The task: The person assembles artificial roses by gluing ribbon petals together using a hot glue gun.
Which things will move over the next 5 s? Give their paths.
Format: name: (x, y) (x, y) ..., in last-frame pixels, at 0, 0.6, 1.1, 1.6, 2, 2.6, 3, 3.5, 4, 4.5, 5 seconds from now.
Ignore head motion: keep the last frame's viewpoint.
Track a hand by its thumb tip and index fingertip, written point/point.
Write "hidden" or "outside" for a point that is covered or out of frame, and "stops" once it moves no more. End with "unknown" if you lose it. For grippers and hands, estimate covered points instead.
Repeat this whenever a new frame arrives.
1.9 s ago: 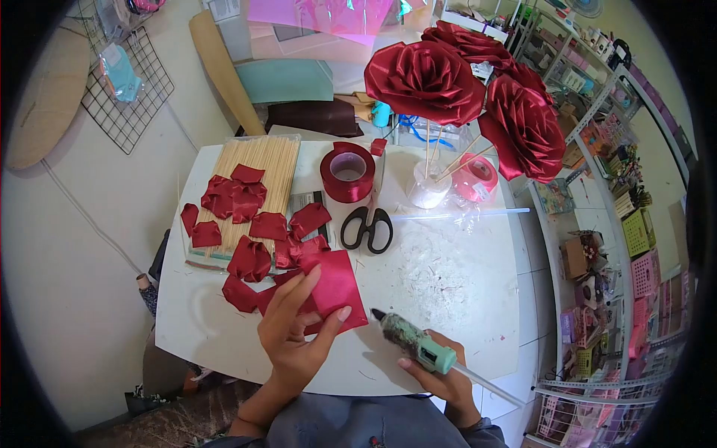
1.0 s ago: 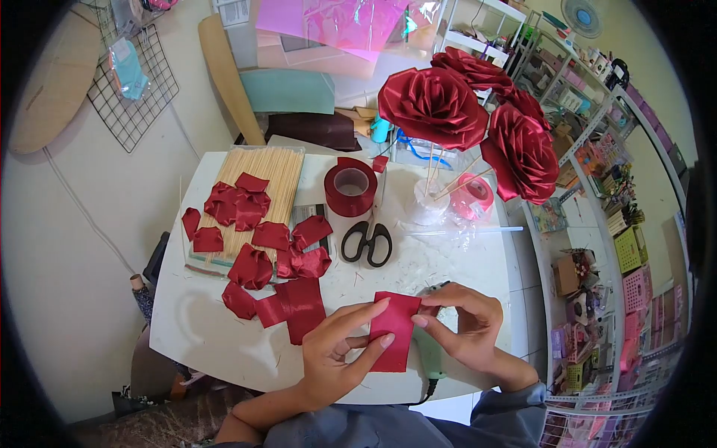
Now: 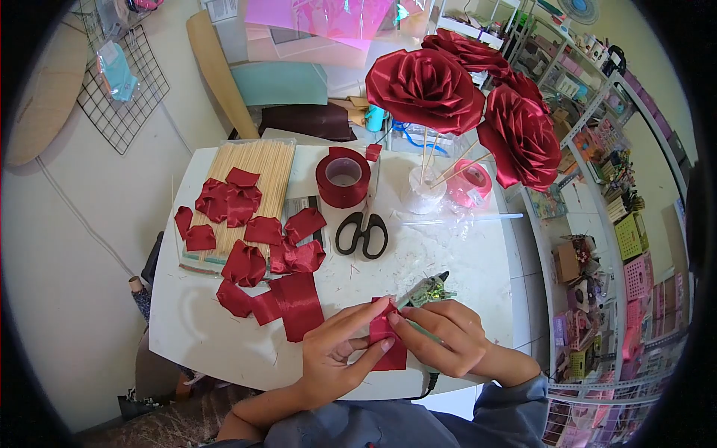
red satin ribbon petal: (388, 334) (389, 336) (392, 339) (391, 341) (391, 341) (391, 340) (390, 339) (391, 340) (375, 332) (374, 325) (374, 319)
right hand: (414, 333)/(401, 318) (418, 337)/(403, 328) (401, 328)/(422, 290) (399, 326)/(420, 289) (400, 326)/(421, 292) (402, 327)/(418, 286) (398, 327)/(411, 284) (404, 326)/(414, 286) (406, 357)/(398, 347) (392, 356)/(390, 342) (384, 346)/(390, 335)

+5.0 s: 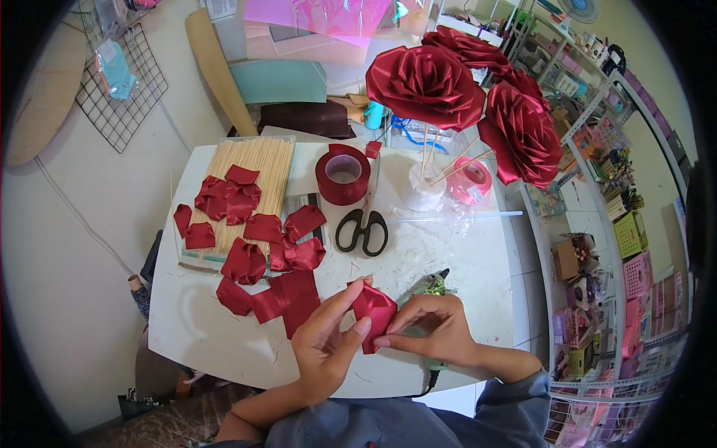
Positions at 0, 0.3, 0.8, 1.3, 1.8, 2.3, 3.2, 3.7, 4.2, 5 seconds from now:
red satin ribbon petal: (375, 317) (378, 316) (380, 315) (366, 311) (369, 318) (374, 343) (368, 324) (372, 328) (372, 313) (384, 363)
left hand: (364, 326)/(355, 282) (367, 328)/(357, 280) (378, 333)/(361, 282) (366, 328)/(336, 273) (365, 334)/(315, 266) (365, 340)/(345, 287) (353, 320)/(326, 281) (359, 329)/(336, 283) (350, 321)/(324, 282) (351, 320)/(324, 276)
right hand: (385, 344)/(391, 333) (386, 339)/(402, 314) (391, 338)/(410, 309) (403, 330)/(398, 305) (381, 335)/(383, 334) (392, 354)/(402, 354) (393, 333)/(400, 340) (393, 332)/(405, 341) (398, 329)/(401, 324) (400, 382)/(402, 353)

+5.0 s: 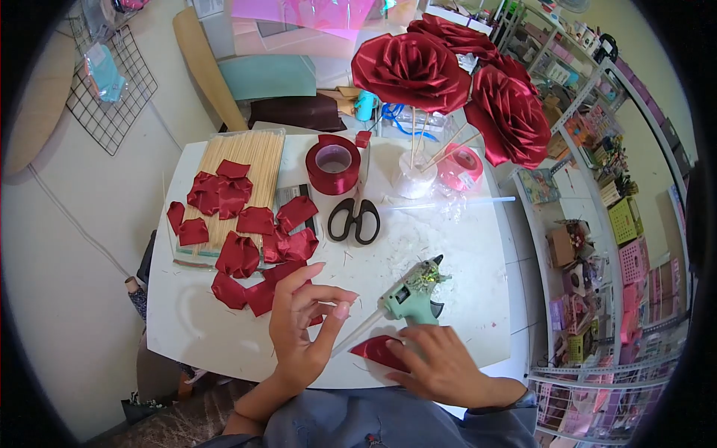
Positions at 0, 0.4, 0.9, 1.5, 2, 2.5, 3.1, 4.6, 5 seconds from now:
mint green hot glue gun: (412, 299) (412, 299) (410, 303) (478, 321) (416, 341) (411, 340) (431, 335) (419, 299) (419, 299)
red satin ribbon petal: (381, 352) (408, 335) (379, 329) (354, 307) (352, 308) (351, 309) (349, 309) (368, 327) (365, 323)
left hand: (344, 307)/(316, 264) (346, 329)/(319, 280) (360, 330)/(367, 310) (344, 316)/(340, 294) (346, 315)/(345, 298) (346, 312)/(347, 293) (339, 312)/(338, 293) (358, 328)/(349, 288) (359, 324)/(345, 287)
right hand: (397, 370)/(398, 341) (400, 346)/(404, 335) (411, 326)/(430, 305) (439, 348)/(441, 320) (388, 361)/(395, 336) (384, 359)/(389, 343) (396, 354)/(404, 335) (460, 346)/(480, 294) (491, 326)/(475, 301)

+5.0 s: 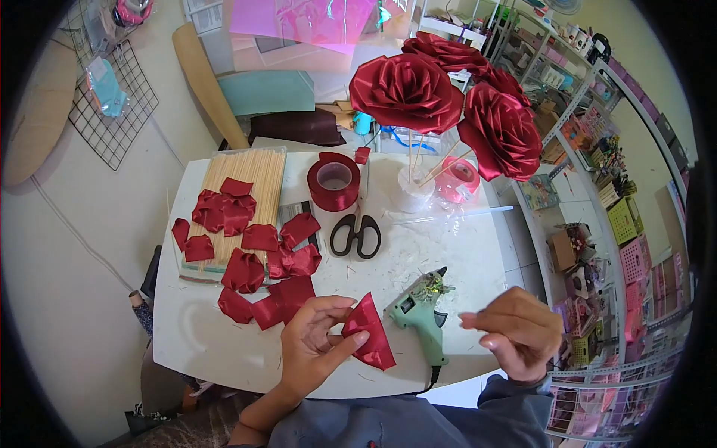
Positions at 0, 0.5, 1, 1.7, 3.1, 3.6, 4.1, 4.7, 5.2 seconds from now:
red satin ribbon petal: (369, 334) (386, 345) (381, 346) (384, 347) (373, 343) (379, 361) (377, 343) (398, 328) (392, 329)
left hand: (363, 335)/(349, 300) (380, 350)/(375, 317) (371, 338)/(375, 321) (378, 342)/(374, 314) (368, 331)/(342, 306) (379, 346)/(353, 308) (371, 340)/(340, 302) (378, 347)/(356, 307) (386, 355)/(366, 308)
right hand: (487, 333)/(472, 310) (407, 325)/(401, 301) (400, 331)/(395, 320) (391, 326)/(392, 312) (389, 325)/(386, 290) (390, 338)/(383, 302) (389, 348)/(382, 292) (401, 343)/(393, 284) (396, 346)/(389, 293)

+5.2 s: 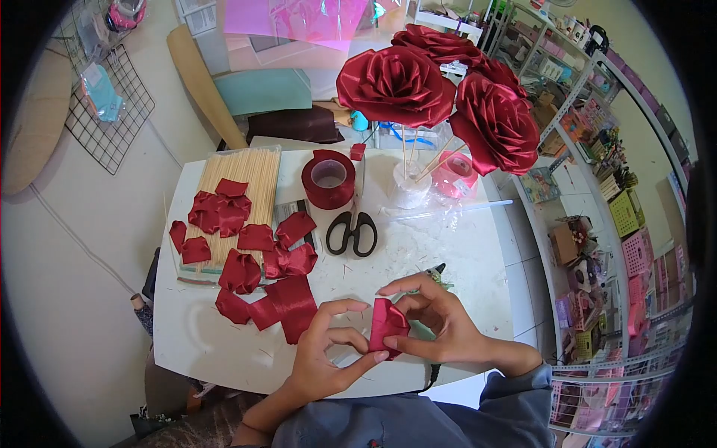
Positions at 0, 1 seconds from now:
red satin ribbon petal: (388, 328) (386, 343)
right hand: (392, 345)/(384, 293) (395, 327)/(384, 314)

